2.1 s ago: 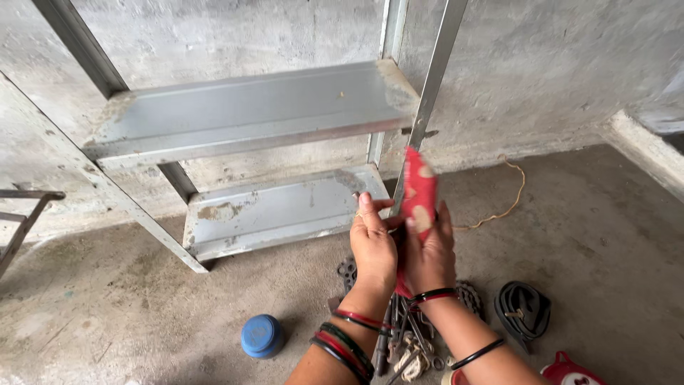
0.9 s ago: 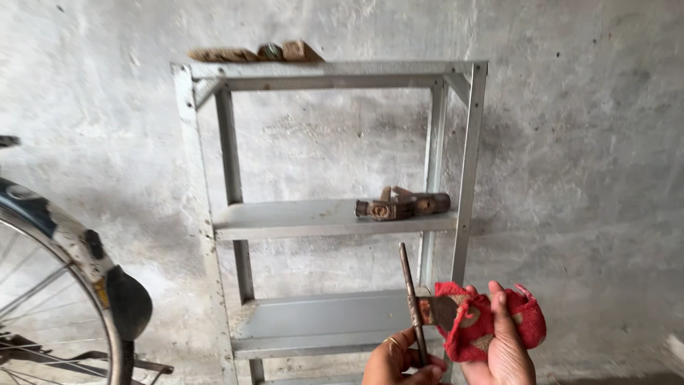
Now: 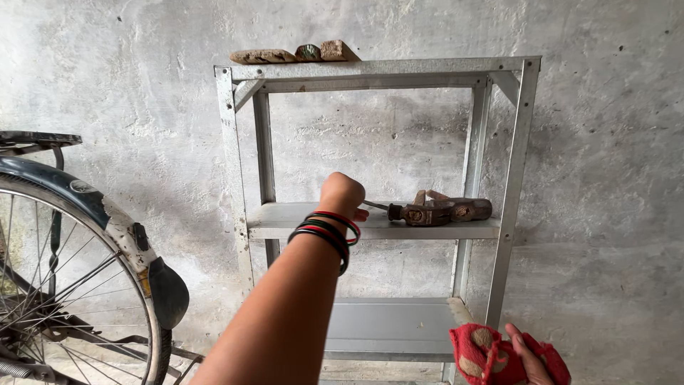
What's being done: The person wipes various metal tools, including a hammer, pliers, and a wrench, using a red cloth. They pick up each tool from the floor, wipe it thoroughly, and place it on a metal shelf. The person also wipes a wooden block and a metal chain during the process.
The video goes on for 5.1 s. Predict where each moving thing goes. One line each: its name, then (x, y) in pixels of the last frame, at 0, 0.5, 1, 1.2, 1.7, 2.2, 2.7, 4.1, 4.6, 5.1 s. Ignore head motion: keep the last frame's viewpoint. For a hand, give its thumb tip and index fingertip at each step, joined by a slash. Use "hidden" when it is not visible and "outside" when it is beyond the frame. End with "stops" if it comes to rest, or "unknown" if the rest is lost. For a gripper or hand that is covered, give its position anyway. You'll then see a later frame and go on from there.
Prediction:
red cloth with beige spots: (500, 357) (492, 367) (488, 367) (489, 370) (495, 371) (490, 371) (483, 370) (483, 369) outside outside
small rusty hammer: (420, 214) (420, 214) (437, 210) (433, 213) (403, 207) stops
heavy sledge hammer: (466, 210) (466, 210) (466, 210) (466, 210) (466, 210) (474, 203) (482, 206) (465, 194) stops
left hand: (355, 192)/(355, 194) (376, 212)/(374, 212) (426, 217)/(421, 209) (419, 220)/(420, 207) (427, 209)/(425, 185) (460, 212)/(461, 202) (469, 215)/(468, 204) (476, 261)/(470, 231) outside outside
right hand: (520, 342)/(514, 332) (507, 346)/(498, 340) (505, 354)/(498, 347) (505, 355)/(498, 346) (509, 354)/(504, 348) (502, 352)/(495, 346) (495, 352)/(488, 345) (519, 341)/(504, 341) outside outside

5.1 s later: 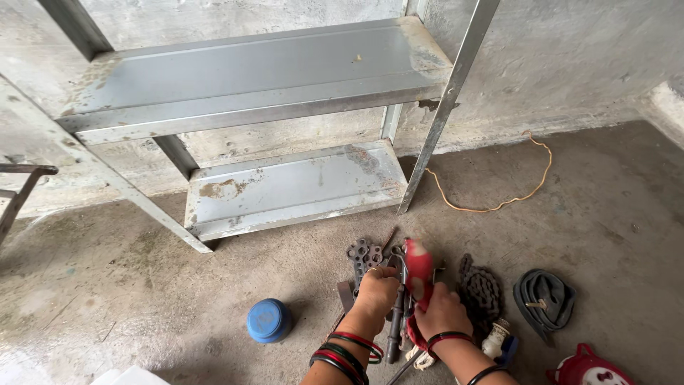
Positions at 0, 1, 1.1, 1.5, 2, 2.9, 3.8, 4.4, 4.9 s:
red cloth with beige spots: (419, 280) (415, 317) (413, 308) (418, 260) (428, 209) (374, 307) (580, 163) (492, 110) (471, 136)
slim metal socket wrench: (398, 260) (393, 251) (393, 250) (391, 247) (383, 223) (365, 171) (363, 190) hidden outside
left hand: (396, 282)/(398, 272) (398, 280)/(402, 269) (395, 275)/(399, 268) (399, 253)/(406, 260) (426, 259)/(423, 260) (372, 187)/(376, 190) (416, 257)/(395, 207) unknown
right hand: (418, 308)/(436, 297) (407, 297)/(420, 294) (412, 291)/(414, 286) (409, 252)/(407, 256) (437, 200)/(445, 196) (367, 236)/(370, 209) (650, 93)/(619, 108) (508, 94)/(497, 61) (483, 107)/(478, 89)

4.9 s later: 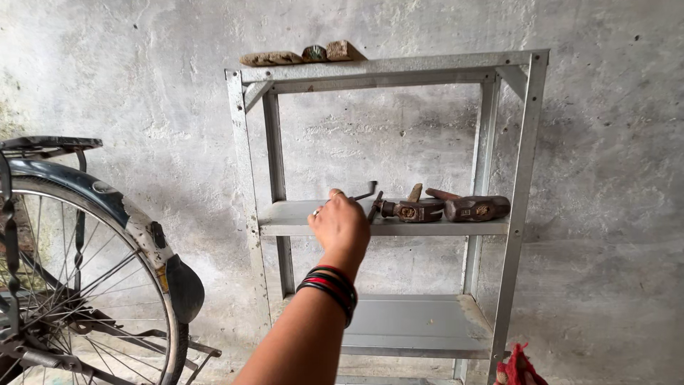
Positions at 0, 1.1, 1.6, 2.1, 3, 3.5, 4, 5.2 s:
red cloth with beige spots: (517, 368) (494, 364) (492, 366) (491, 369) outside outside outside outside
left hand: (343, 203)/(341, 205) (357, 237)/(356, 227) (360, 221)/(351, 214) (352, 203)/(349, 207) (426, 331)/(431, 330) outside outside outside
right hand: (521, 346)/(518, 331) (505, 350)/(498, 340) unknown

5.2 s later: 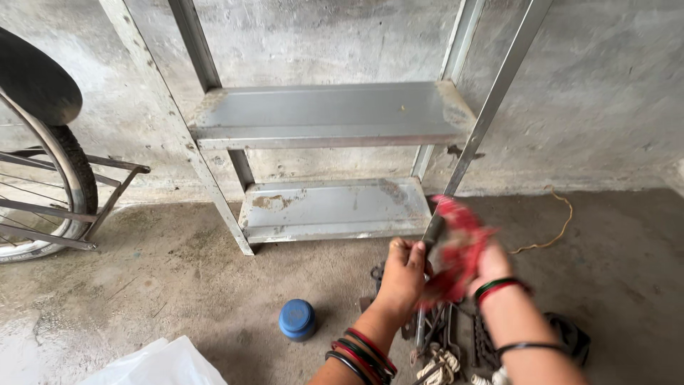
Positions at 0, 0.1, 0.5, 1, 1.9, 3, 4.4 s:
red cloth with beige spots: (456, 251) (435, 238) (422, 273) (412, 297) (522, 46) (446, 132) (444, 193)
dark metal axle spindle: (431, 235) (430, 228) (426, 197) (390, 213) outside outside hidden
left hand: (427, 243)/(427, 245) (430, 239)/(427, 234) (421, 201)/(408, 202) (382, 182)/(392, 195) outside outside (443, 138)/(448, 127)
right hand: (475, 215)/(452, 218) (451, 219)/(427, 224) (435, 212)/(419, 215) (400, 234)/(389, 236) (492, 96)/(476, 65) (454, 124)/(455, 111) (457, 152)/(445, 149)

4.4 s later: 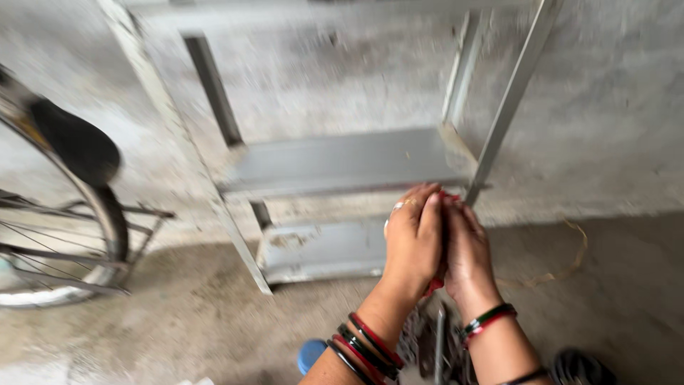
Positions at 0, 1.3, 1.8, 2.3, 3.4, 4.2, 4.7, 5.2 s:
red cloth with beige spots: (441, 241) (453, 340) (502, 307) (474, 319) (513, 289) (439, 277) (452, 327) (483, 288)
long silver ring-end wrench: (439, 342) (434, 324) (459, 317) (465, 322) (471, 314) (443, 257) (449, 322) (439, 290)
left hand: (433, 198)/(439, 186) (440, 364)/(432, 363) (469, 338)/(463, 331) (451, 324)/(448, 323) (467, 332)/(440, 328) (465, 278)/(419, 270) (417, 295)/(417, 275) (428, 308)/(403, 298)
right hand: (450, 204)/(440, 200) (461, 323)/(457, 324) (482, 304)/(474, 307) (492, 294)/(479, 296) (518, 264)/(508, 272) (426, 272)/(422, 278) (442, 292)/(439, 314) (501, 267)/(475, 270)

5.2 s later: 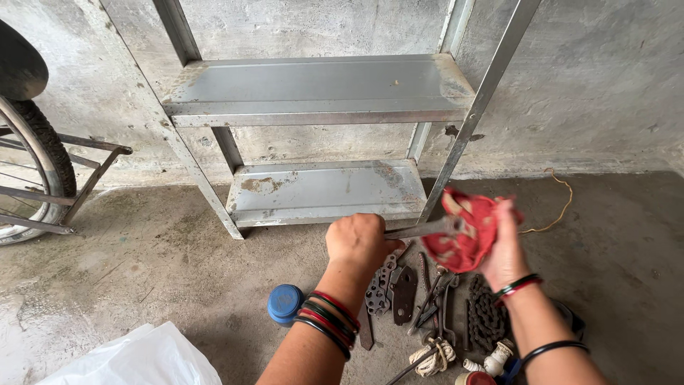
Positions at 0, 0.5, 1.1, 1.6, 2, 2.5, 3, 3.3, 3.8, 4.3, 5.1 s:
red cloth with beige spots: (466, 230) (488, 221) (453, 226) (448, 213) (464, 229) (457, 233) (465, 221) (491, 173) (479, 106) (426, 140) (413, 146)
long silver ring-end wrench: (419, 231) (451, 232) (436, 221) (435, 228) (444, 242) (448, 251) (451, 226) (498, 164) outside outside outside
left hand: (406, 251)/(379, 242) (439, 258)/(416, 247) (430, 244)/(407, 241) (410, 243)/(409, 245) (412, 252)/(412, 255) (430, 265)/(417, 262) (440, 263)/(433, 250) (454, 230)/(436, 203) outside outside outside
right hand: (487, 206)/(458, 212) (499, 207)/(487, 194) (478, 207)/(460, 199) (457, 208)/(457, 207) (485, 214)/(473, 216) (488, 231)/(473, 227) (497, 193)/(461, 200) (544, 140)/(500, 144) (530, 59)/(469, 63) (450, 117)/(422, 110) (440, 117)/(415, 119)

